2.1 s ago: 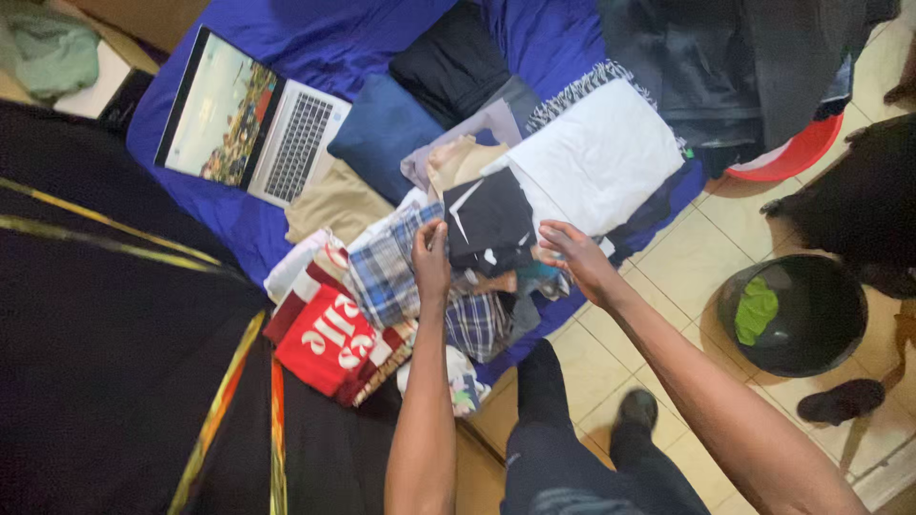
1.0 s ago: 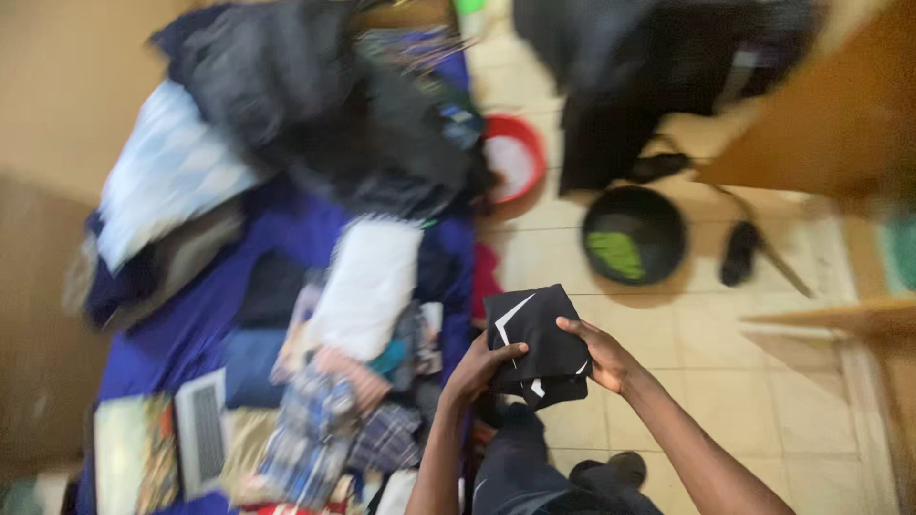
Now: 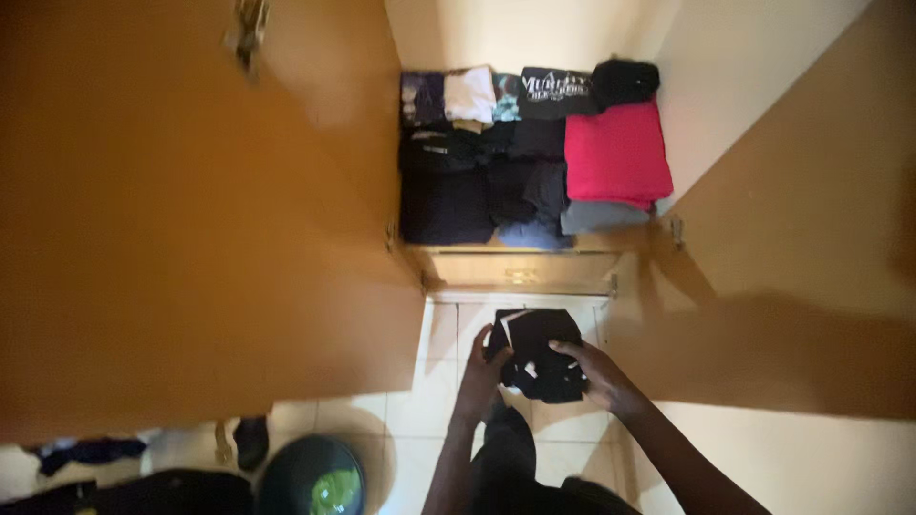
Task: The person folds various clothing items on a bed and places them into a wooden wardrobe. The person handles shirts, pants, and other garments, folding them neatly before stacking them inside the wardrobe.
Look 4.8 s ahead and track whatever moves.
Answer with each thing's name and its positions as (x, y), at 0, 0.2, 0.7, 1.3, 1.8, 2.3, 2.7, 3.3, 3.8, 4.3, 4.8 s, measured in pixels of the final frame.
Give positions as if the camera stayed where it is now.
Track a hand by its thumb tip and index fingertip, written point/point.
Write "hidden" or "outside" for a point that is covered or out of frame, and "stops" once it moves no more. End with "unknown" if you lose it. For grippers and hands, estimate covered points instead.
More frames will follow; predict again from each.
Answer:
folded black garment with white markings: (540, 353) (540, 315) (523, 241) (507, 147) (492, 171) (505, 176) stops
left hand: (512, 351)/(495, 326) (510, 295)/(503, 276) (500, 209)/(494, 206) (492, 131)/(480, 120) (479, 235)/(468, 231) (417, 472)/(403, 478) outside outside outside outside outside
right hand: (554, 344)/(544, 342) (554, 290)/(550, 299) (534, 200)/(536, 213) (517, 122)/(530, 119) (480, 178)/(478, 168) (416, 443)/(415, 459) outside outside outside outside outside

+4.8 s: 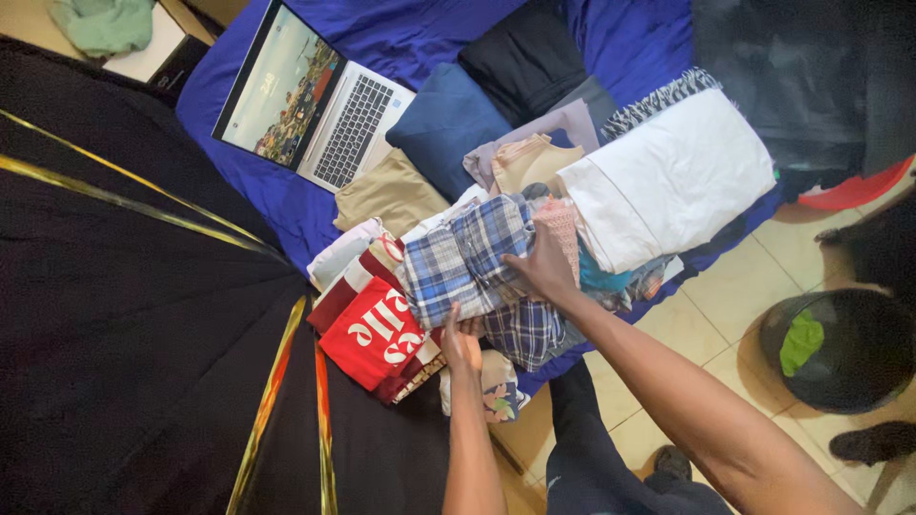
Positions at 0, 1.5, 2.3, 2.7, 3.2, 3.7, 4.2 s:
folded blue and white plaid shirt: (467, 259) outside outside outside outside outside outside
left hand: (453, 309)/(454, 304) outside outside outside outside outside outside
right hand: (502, 258)/(534, 224) outside outside outside outside outside outside

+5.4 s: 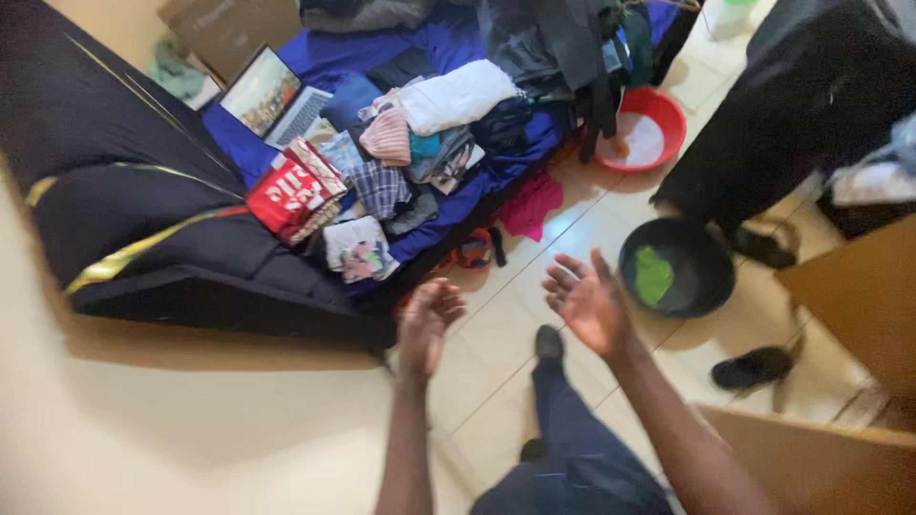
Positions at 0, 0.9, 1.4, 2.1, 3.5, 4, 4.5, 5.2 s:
large folded white cloth: (455, 96) (455, 96) (455, 96) (447, 89) (413, 30) outside (652, 178) (689, 454)
left hand: (425, 290)/(439, 283) (370, 187)/(385, 184) (398, 141)/(406, 143) (449, 120)/(452, 129) (377, 34)/(386, 33) outside (617, 106)/(635, 120) (701, 369)/(700, 385)
right hand: (595, 255)/(557, 261) (495, 121)/(481, 131) (488, 74)/(478, 85) (460, 96)/(460, 105) (466, 3)/(450, 24) (605, 8)/(580, 10) (698, 249)/(688, 224) outside

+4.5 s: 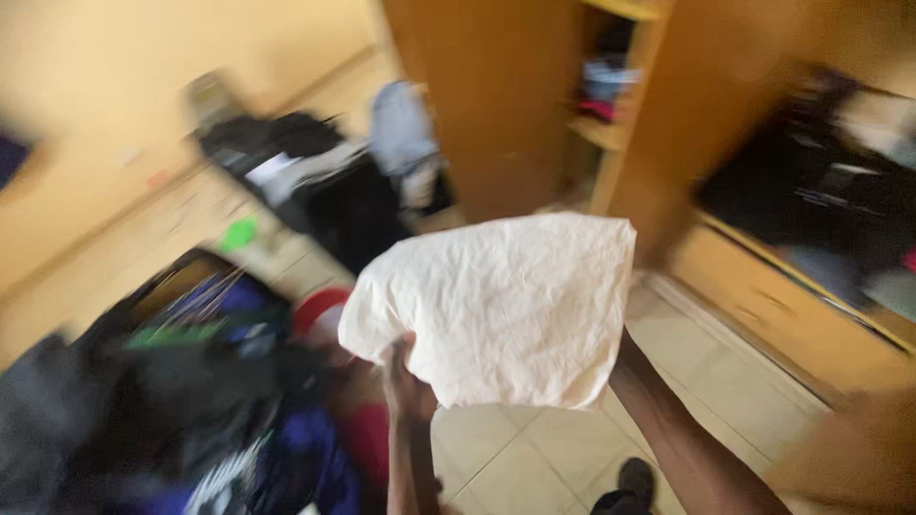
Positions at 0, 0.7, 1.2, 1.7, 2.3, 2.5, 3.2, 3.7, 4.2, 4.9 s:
large folded white cloth: (494, 310) (799, 317) (848, 288) outside outside outside hidden hidden hidden hidden
left hand: (407, 340)/(422, 319) (699, 294)/(707, 296) (782, 217)/(778, 225) outside/(898, 177) outside outside (656, 300)/(635, 299) outside outside outside
right hand: (578, 279)/(539, 281) outside/(869, 337) outside outside outside outside (678, 273)/(666, 261) (568, 340)/(564, 390) (504, 389)/(510, 434) (356, 505)/outside

